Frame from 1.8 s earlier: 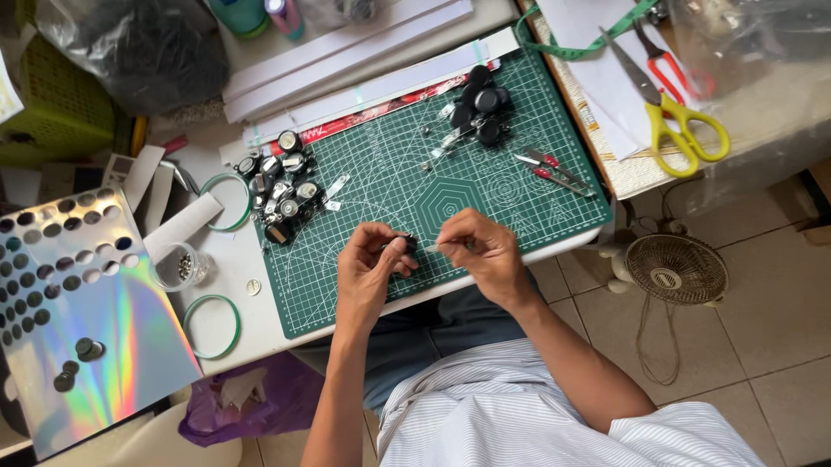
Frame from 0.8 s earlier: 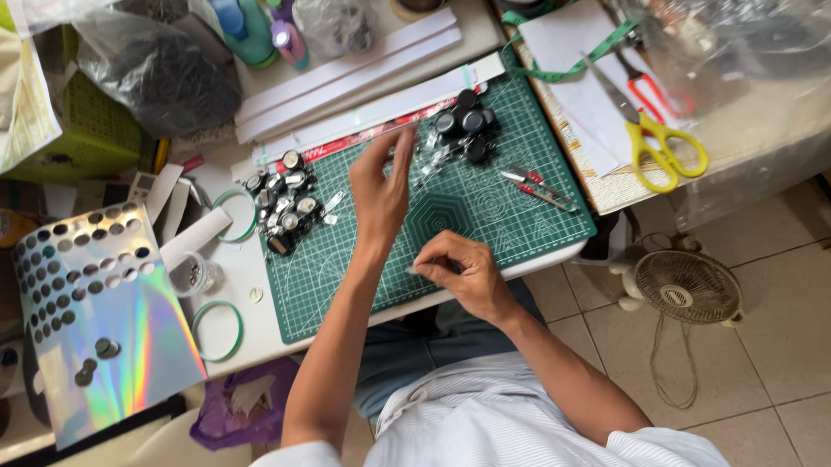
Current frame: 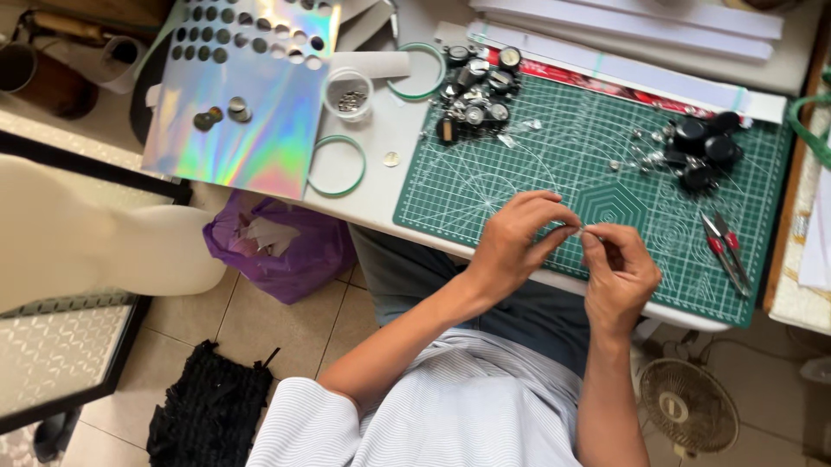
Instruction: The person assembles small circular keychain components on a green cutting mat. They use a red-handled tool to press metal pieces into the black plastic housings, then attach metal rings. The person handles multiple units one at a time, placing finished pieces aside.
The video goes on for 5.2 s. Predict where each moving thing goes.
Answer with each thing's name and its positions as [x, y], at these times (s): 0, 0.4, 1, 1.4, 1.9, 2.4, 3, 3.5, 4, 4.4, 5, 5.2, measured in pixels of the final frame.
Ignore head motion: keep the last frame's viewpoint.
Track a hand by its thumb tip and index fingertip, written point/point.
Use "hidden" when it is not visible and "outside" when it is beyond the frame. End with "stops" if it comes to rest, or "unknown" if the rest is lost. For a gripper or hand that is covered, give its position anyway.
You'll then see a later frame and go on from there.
small round silver sticker: [578, 230] [533, 223] [385, 154] [396, 156] [404, 159] hidden hidden [386, 160] stops
left hand: [569, 234]/[570, 221] [523, 228]/[526, 218] [385, 154]/[382, 152] [396, 154]/[391, 152] [403, 155]/[398, 152] [401, 164]/[405, 155] [440, 133]/[434, 126] [509, 122]/[516, 104] [507, 157]/[481, 149] [522, 140]/[520, 103] [570, 243]/[577, 205] [569, 238]/[576, 198]
right hand: [584, 227]/[589, 223] [575, 235]/[579, 220] [569, 242]/[568, 251] [581, 239]/[571, 250] [582, 240]/[571, 250] [580, 235]/[571, 246] [573, 237]/[566, 247] [543, 248]/[553, 255] [557, 239]/[555, 247] [555, 241]/[556, 248] [695, 248]/[743, 224] [707, 235]/[716, 225]

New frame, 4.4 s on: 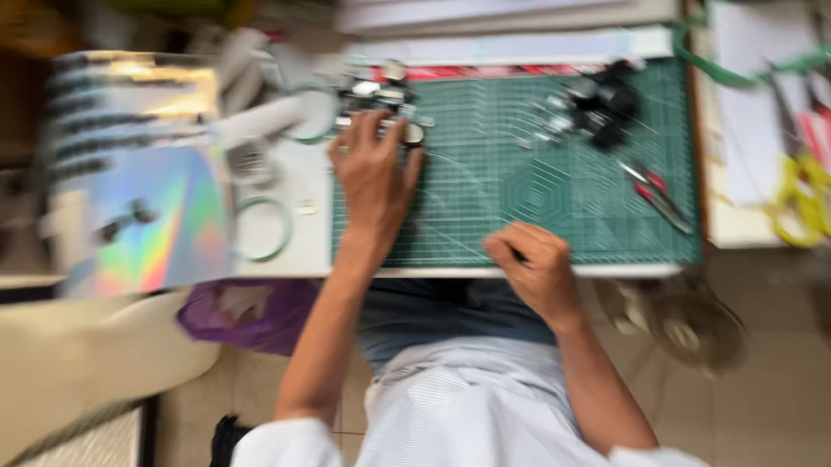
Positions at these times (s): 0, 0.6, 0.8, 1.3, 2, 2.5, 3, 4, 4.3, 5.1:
black round badge reel: hidden [495, 216] [487, 214] [474, 204] [470, 214] [479, 207] stops
red-handled thread snips: [654, 195] [652, 195] [641, 201] [542, 217] [524, 228] stops
small round silver sticker: hidden [496, 215] [487, 214] [474, 204] [470, 214] [480, 208] stops
left hand: [422, 150]/[405, 117] [501, 237]/[494, 198] [495, 234]/[487, 194] [480, 224]/[482, 183] [461, 217]/[487, 197] [474, 215]/[480, 191] stops
right hand: [483, 241]/[489, 246] [626, 200]/[660, 164] [629, 186]/[634, 174] [560, 201]/[524, 196] [503, 232]/[504, 199] stops

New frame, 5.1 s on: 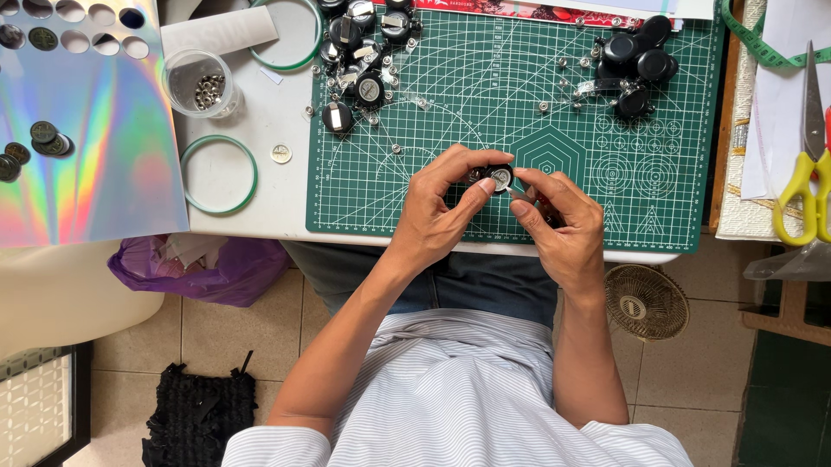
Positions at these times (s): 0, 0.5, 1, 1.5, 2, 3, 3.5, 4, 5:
left hand: [494, 182]/[508, 159] [493, 183]/[508, 160] [499, 200]/[506, 158] [498, 201]/[507, 161] [497, 203]/[508, 163] [494, 204]/[507, 166] [489, 204]/[507, 166] stops

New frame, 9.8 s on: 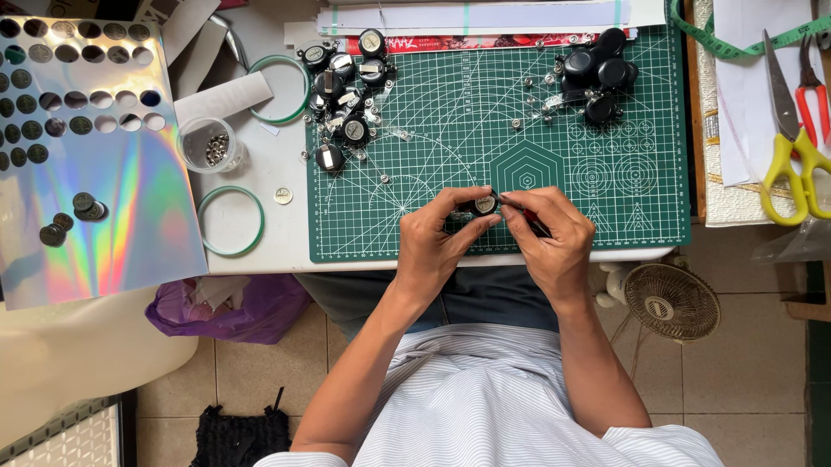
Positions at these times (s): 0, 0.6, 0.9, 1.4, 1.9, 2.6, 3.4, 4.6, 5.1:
black round badge reel: [484, 204] [474, 206] [467, 206] [466, 207] [462, 206] [464, 209] [464, 219] stops
red-handled thread snips: [531, 221] [558, 198] [635, 174] [632, 154] [626, 165] stops
small round silver sticker: [484, 204] [476, 206] [467, 206] [467, 209] [463, 210] [464, 218] [466, 222] stops
left hand: [494, 221]/[486, 192] [488, 221]/[478, 191] [481, 222]/[471, 196] [479, 222]/[468, 194] [473, 222]/[465, 196] [468, 227]/[467, 202] [472, 234]/[467, 200] stops
right hand: [503, 207]/[507, 194] [531, 196]/[537, 173] [608, 175]/[643, 145] [606, 167]/[650, 136] [474, 216]/[480, 197] [473, 221]/[480, 213] [470, 228]/[478, 220] stops

